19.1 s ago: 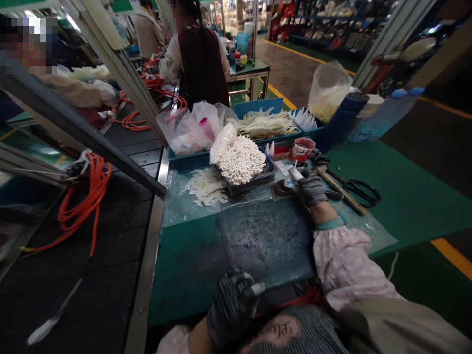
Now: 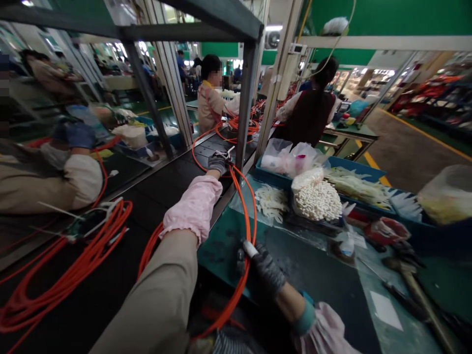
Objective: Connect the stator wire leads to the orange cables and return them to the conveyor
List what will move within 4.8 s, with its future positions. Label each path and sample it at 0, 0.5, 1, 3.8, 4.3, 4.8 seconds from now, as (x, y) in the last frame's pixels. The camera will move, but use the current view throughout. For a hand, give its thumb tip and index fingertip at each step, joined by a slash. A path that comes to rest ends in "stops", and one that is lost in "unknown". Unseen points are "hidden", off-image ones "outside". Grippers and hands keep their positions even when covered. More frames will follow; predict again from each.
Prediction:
stator with white-sleeved leads and orange cables: (224, 163) (212, 177) (237, 223) hidden (282, 260) (282, 260)
left hand: (236, 163)/(232, 160) (219, 171)/(213, 169) (244, 236)/(239, 225) unknown

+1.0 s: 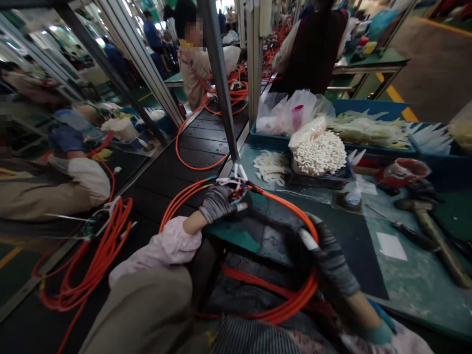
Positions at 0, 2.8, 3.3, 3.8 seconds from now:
stator with white-sleeved leads and orange cables: (235, 193) hidden (278, 217) (278, 217)

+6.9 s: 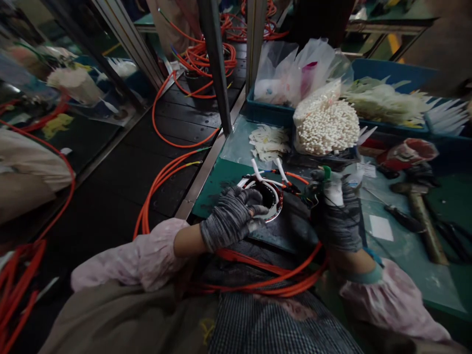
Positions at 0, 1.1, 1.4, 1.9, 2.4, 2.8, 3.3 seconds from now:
stator with white-sleeved leads and orange cables: (262, 200) (263, 212) (268, 224) (284, 226) (290, 234) (290, 234) (285, 228)
small green circuit board with orange cable: (320, 175) (246, 232) (251, 239) (269, 244) (268, 242) stops
left hand: (260, 220)/(263, 212) (251, 222)/(257, 188) (256, 245)/(261, 200) (265, 240)/(280, 211) (272, 247)/(293, 224) (272, 251)/(295, 228) (285, 257)/(271, 204)
right hand: (328, 181)/(310, 175) (256, 233)/(249, 227) (266, 240)/(252, 237) (286, 240)/(285, 222) (279, 241)/(302, 206) (280, 241)/(292, 216) (282, 242)/(285, 228)

